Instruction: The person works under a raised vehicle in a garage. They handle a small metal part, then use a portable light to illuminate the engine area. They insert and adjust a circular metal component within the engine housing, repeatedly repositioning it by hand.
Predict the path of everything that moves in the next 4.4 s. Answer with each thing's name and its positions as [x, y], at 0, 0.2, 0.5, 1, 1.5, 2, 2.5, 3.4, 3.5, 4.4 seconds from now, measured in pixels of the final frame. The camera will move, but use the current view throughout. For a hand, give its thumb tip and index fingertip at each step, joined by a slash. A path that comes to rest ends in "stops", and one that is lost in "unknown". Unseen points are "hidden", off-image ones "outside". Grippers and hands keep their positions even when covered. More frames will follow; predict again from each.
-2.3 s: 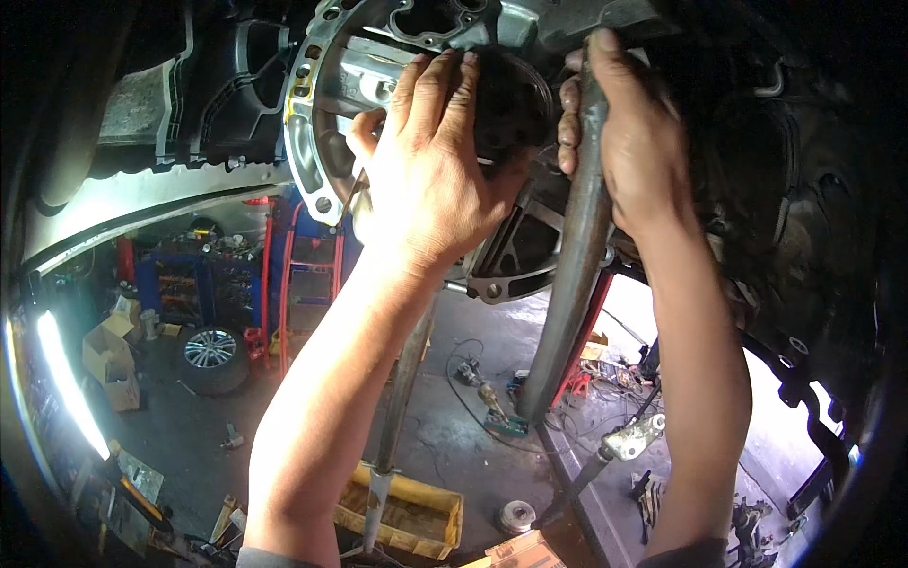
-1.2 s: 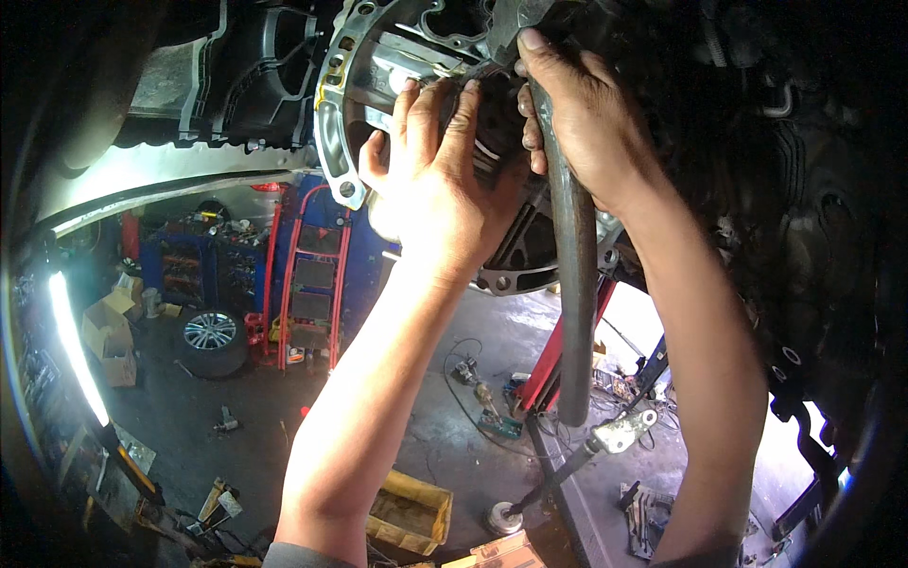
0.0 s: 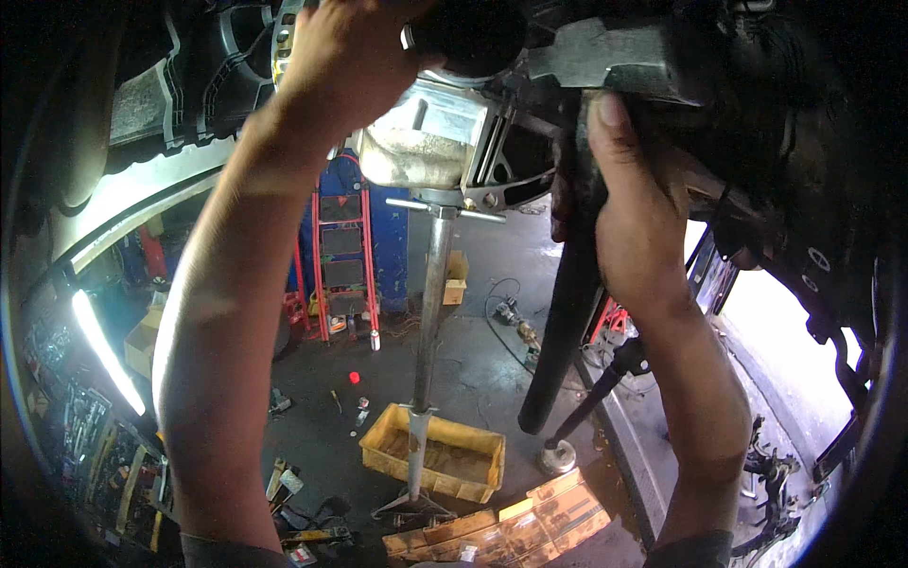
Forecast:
long-handled steel hammer: [579, 213] [539, 231] [500, 229] [482, 207] [475, 210] [453, 206] [449, 202] [579, 250] [603, 251] [600, 427]
left hand: [428, 55]/outside [427, 37]/outside [430, 42]/outside [431, 39]/outside [435, 45]/outside [436, 52]/outside [440, 49]/outside [429, 47]/outside [429, 50]/outside [485, 85]/[447, 0]
right hand: [596, 99]/[565, 116] [554, 116]/[524, 144] [514, 128]/[492, 150] [493, 115]/[479, 141] [490, 117]/[480, 148] [471, 106]/[460, 134] [464, 99]/[461, 126] [628, 151]/[578, 185] [654, 155]/[598, 190] [612, 418]/[577, 381]

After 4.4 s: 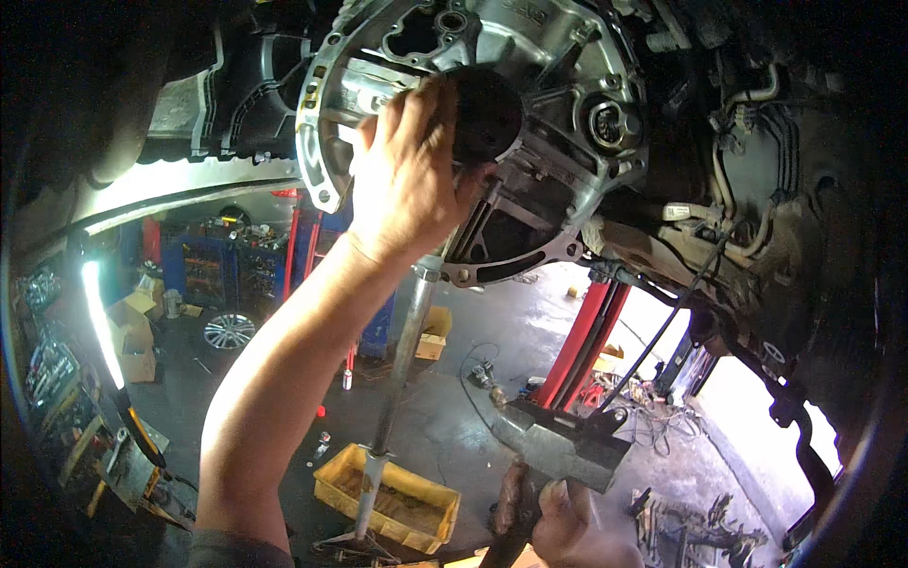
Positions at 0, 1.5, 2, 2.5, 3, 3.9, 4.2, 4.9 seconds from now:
long-handled steel hammer: [536, 490] [548, 189] [531, 185] [539, 178] [533, 176] [529, 188] [534, 188] [579, 281]
left hand: [479, 166]/[458, 83] [569, 222]/[547, 128] [571, 221]/[554, 136] [575, 222]/[551, 131] [573, 225]/[552, 131] [572, 232]/[553, 137] [563, 239]/[546, 140] [420, 117]/[449, 61]
right hand: [546, 482]/[522, 446] [446, 30]/[498, 66] [428, 69]/[458, 94] [428, 59]/[457, 92] [427, 54]/[460, 83] [438, 78]/[462, 103] [476, 54]/[482, 92] [605, 173]/[574, 207]

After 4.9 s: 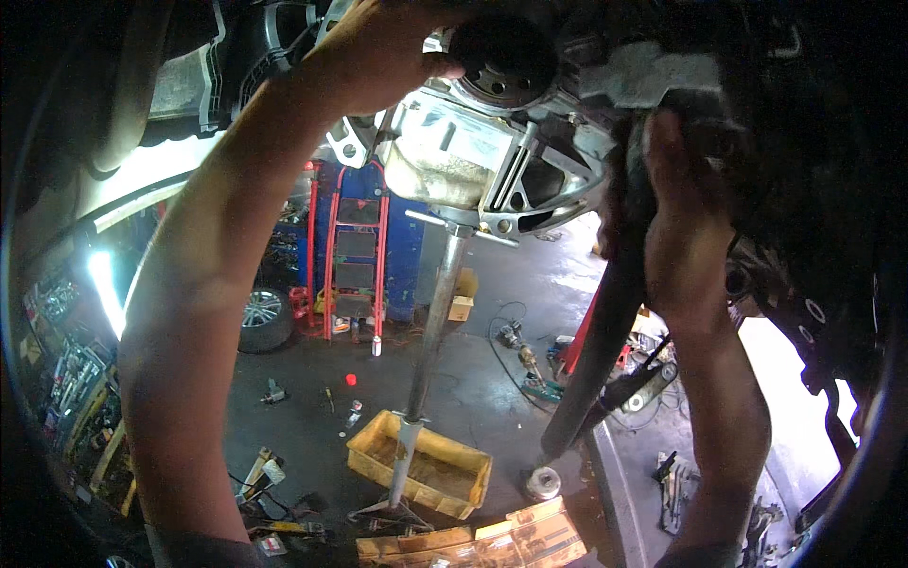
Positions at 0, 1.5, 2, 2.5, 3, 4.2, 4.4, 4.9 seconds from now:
long-handled steel hammer: [631, 227] [391, 185] [384, 176] [396, 180] [487, 233] [579, 189] [581, 180] [603, 168]
dark circular seal ring: [502, 61] [486, 61] [491, 59] [489, 62] [493, 54] [464, 51] [455, 51] [468, 52]
left hand: [443, 66]/[469, 9] [440, 44]/[508, 4] [445, 49]/[516, 0] [448, 46]/outside [457, 55]/outside [477, 85]/[461, 22] [478, 79]/[451, 13] [469, 80]/outside
right hand: [655, 112]/[620, 150] [372, 122]/[417, 138] [377, 123]/[421, 137] [383, 105]/[431, 123] [507, 84]/[484, 125] [454, 26]/[477, 47] [442, 22]/[500, 74] outside/[501, 38]

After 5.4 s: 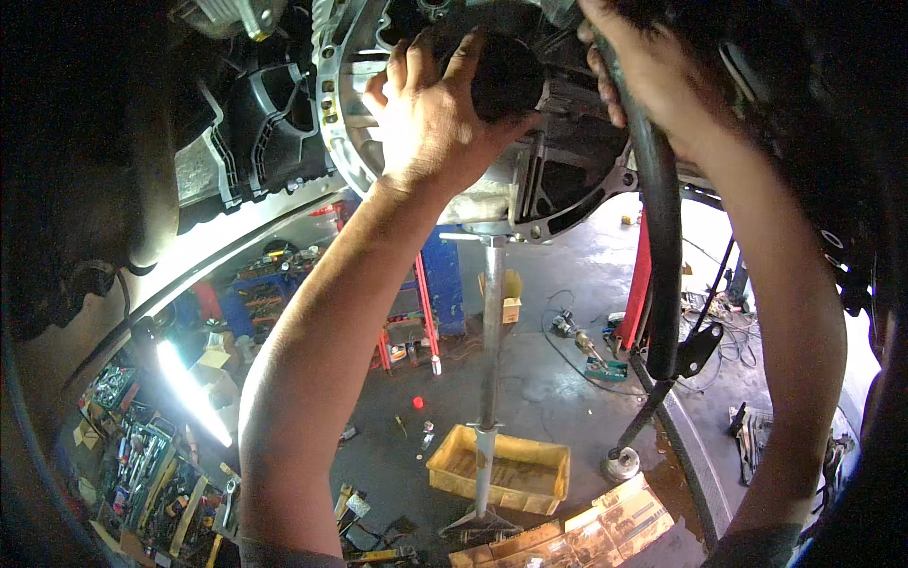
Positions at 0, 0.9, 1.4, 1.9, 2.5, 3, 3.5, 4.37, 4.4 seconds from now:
long-handled steel hammer: [653, 156] [620, 182] [604, 177] [597, 184] [594, 191] [591, 177] [577, 144] [567, 152] [567, 150]
dark circular seal ring: [497, 78] [500, 79] [500, 79] [499, 77] [499, 79] [501, 79] [488, 79] [475, 87] [476, 87]
left hand: [524, 123]/[481, 34] [511, 116]/[486, 33] [512, 118]/[488, 39] [517, 117]/[488, 39] [515, 118]/[489, 37] [513, 120]/[486, 38] [511, 121]/[458, 46] [512, 122]/[450, 53] [513, 122]/[450, 53]
right hand: outside/[597, 65] [617, 19]/[591, 95] [576, 39]/[563, 91] [566, 54]/[572, 103] [556, 55]/[566, 116] [544, 47]/[562, 99] [488, 1]/[524, 80] [462, 10]/[499, 81] [460, 14]/[501, 77]

